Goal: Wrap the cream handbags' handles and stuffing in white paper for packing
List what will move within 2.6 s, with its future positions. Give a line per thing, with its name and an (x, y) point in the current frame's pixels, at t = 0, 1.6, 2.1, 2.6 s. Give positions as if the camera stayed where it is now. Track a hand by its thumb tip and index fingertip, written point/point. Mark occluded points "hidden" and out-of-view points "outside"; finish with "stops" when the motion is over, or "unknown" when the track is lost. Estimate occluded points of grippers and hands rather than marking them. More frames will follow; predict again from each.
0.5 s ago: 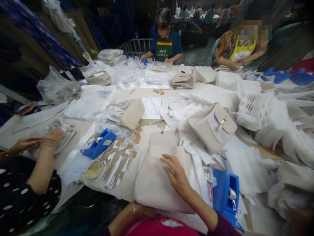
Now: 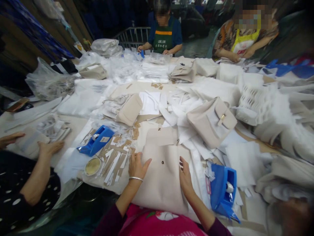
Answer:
cream handbag: (160, 174) (156, 168) (161, 164) (159, 165)
left hand: (149, 159)/(142, 154) (140, 152)/(141, 149) unknown
right hand: (179, 165)/(180, 157) (168, 155)/(168, 152) (174, 148)/(169, 149) (173, 150)/(174, 151)

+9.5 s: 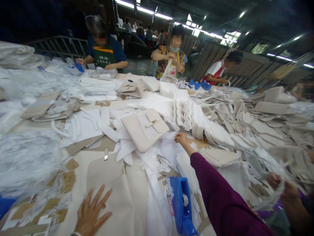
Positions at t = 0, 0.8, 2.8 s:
thin white wrapping sheet: hidden (169, 145) (104, 213)
left hand: (108, 210)/(109, 192) (108, 210)/(108, 193) (72, 213)/(71, 195)
right hand: (177, 138)/(175, 138) (163, 137)/(163, 138) (101, 201)/(97, 193)

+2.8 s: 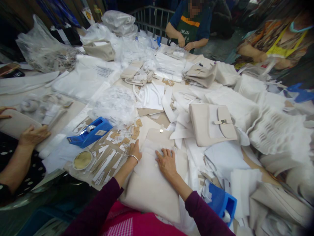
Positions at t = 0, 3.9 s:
left hand: (140, 153)/(141, 141) (159, 157)/(161, 148)
right hand: (158, 158)/(156, 151) (251, 169)/(249, 163)

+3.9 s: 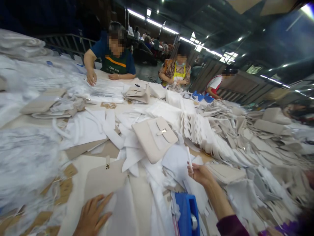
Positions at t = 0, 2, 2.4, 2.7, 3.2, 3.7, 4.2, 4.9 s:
cream handbag: (110, 206) (110, 206) (110, 206) (110, 206) (110, 206) (110, 206) outside outside
white paper strip: (189, 159) hidden (206, 158) (101, 188) (103, 201) (101, 207) hidden hidden
right hand: (191, 167)/(189, 162) (236, 160)/(234, 160) (220, 162)/(216, 159) (117, 192)/(113, 190) (113, 199)/(110, 200) (105, 209)/(109, 204) (106, 190)/(106, 186) (87, 221)/(93, 214)

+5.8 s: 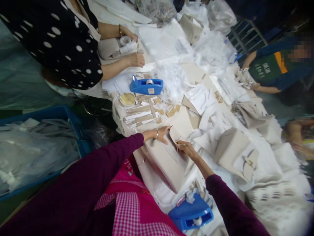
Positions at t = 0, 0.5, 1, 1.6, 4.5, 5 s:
cream handbag: (166, 157) (167, 158) (167, 158) (162, 155) (169, 148) (164, 153)
left hand: (166, 145)/(170, 128) (166, 143)/(172, 128) (166, 144)/(172, 127) (165, 140)/(173, 128) (148, 141)/(148, 129) unknown
right hand: (178, 145)/(181, 149) (175, 150)/(180, 153) (173, 149)/(175, 152) (171, 147)/(169, 147) (184, 182)/(187, 176) unknown

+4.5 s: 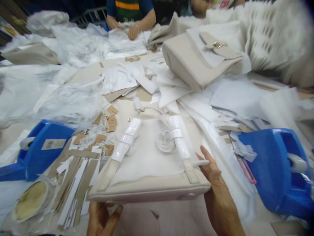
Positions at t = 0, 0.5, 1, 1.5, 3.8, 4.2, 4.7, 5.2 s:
cream handbag: (151, 161) (154, 178) (154, 178) (154, 178) (160, 174) (152, 176) (154, 170) (154, 171)

